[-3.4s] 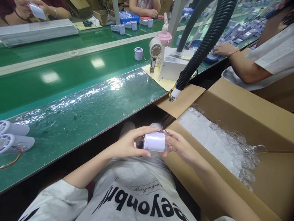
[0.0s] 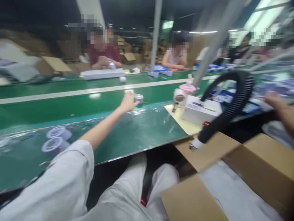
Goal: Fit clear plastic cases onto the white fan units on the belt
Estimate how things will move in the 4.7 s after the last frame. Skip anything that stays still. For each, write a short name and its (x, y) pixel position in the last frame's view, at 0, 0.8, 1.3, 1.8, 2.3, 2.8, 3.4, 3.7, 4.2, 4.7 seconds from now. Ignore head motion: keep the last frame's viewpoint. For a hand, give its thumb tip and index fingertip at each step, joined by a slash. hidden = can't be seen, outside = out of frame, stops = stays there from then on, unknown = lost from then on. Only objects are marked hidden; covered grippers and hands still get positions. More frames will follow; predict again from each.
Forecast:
white fan unit: (138, 98) (146, 98) stops
white fan unit: (55, 146) (60, 146) (148, 188) (161, 187) (163, 189) (167, 182) (186, 156) (176, 176) (174, 195) (172, 198)
clear plastic case: (139, 100) (146, 100) stops
clear plastic case: hidden hidden (168, 172) (169, 190) (172, 194) (176, 189) (191, 161) (185, 183) (184, 202) (183, 206)
left hand: (139, 99)/(135, 97) (65, 150)/(67, 140) (156, 184)/(157, 186) (161, 209)/(170, 176) (160, 208)/(169, 173) (164, 197)/(171, 165) (187, 158)/(187, 148) (172, 189)/(180, 166) (166, 213)/(183, 181) outside/(182, 186)

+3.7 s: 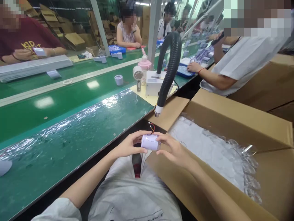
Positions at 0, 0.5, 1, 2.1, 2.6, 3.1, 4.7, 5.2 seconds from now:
white fan unit: (150, 142) (148, 156) (148, 159) (147, 159) (147, 163) (147, 164) hidden (104, 88)
clear plastic case: (157, 144) (156, 157) (155, 159) (153, 159) (152, 165) (152, 166) hidden (104, 89)
left hand: (148, 153)/(151, 134) (146, 172)/(152, 143) (145, 178)/(152, 146) (143, 168)/(147, 144) (143, 177)/(148, 146) (148, 168)/(148, 156) unknown
right hand: (157, 150)/(155, 142) (157, 162)/(154, 149) (158, 153)/(154, 152) (152, 175)/(150, 154) (153, 174)/(148, 154) (150, 174)/(147, 158) unknown

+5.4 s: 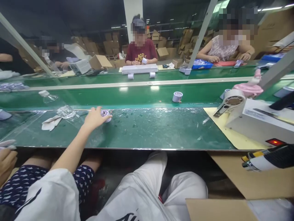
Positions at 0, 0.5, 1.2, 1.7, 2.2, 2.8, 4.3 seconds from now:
white fan unit: (105, 115) (168, 166) (197, 191) (201, 192) (204, 201) stops
clear plastic case: hidden (197, 183) (213, 204) (219, 207) (220, 215) (220, 217) (217, 213)
left hand: (111, 116)/(104, 110) (176, 155)/(177, 162) (199, 216)/(211, 188) (204, 207)/(211, 182) (198, 220)/(219, 192) outside/(220, 195) (200, 215)/(214, 189)

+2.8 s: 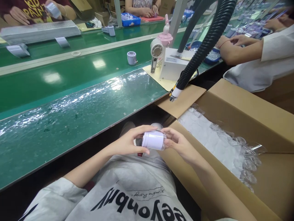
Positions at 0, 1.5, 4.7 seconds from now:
white fan unit: (153, 140) (152, 139) (113, 60)
white fan unit: hidden (42, 116) (80, 114)
clear plastic case: (161, 141) (160, 140) (113, 63)
left hand: (150, 155)/(159, 128) (151, 150)/(155, 128) (89, 107)/(93, 111)
right hand: (162, 139)/(159, 133) (161, 149)/(158, 134) unknown

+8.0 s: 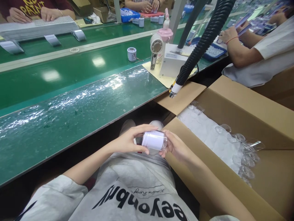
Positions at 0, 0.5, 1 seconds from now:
right hand: (164, 129)/(158, 139) (163, 130)/(152, 147) (161, 150)/(159, 134)

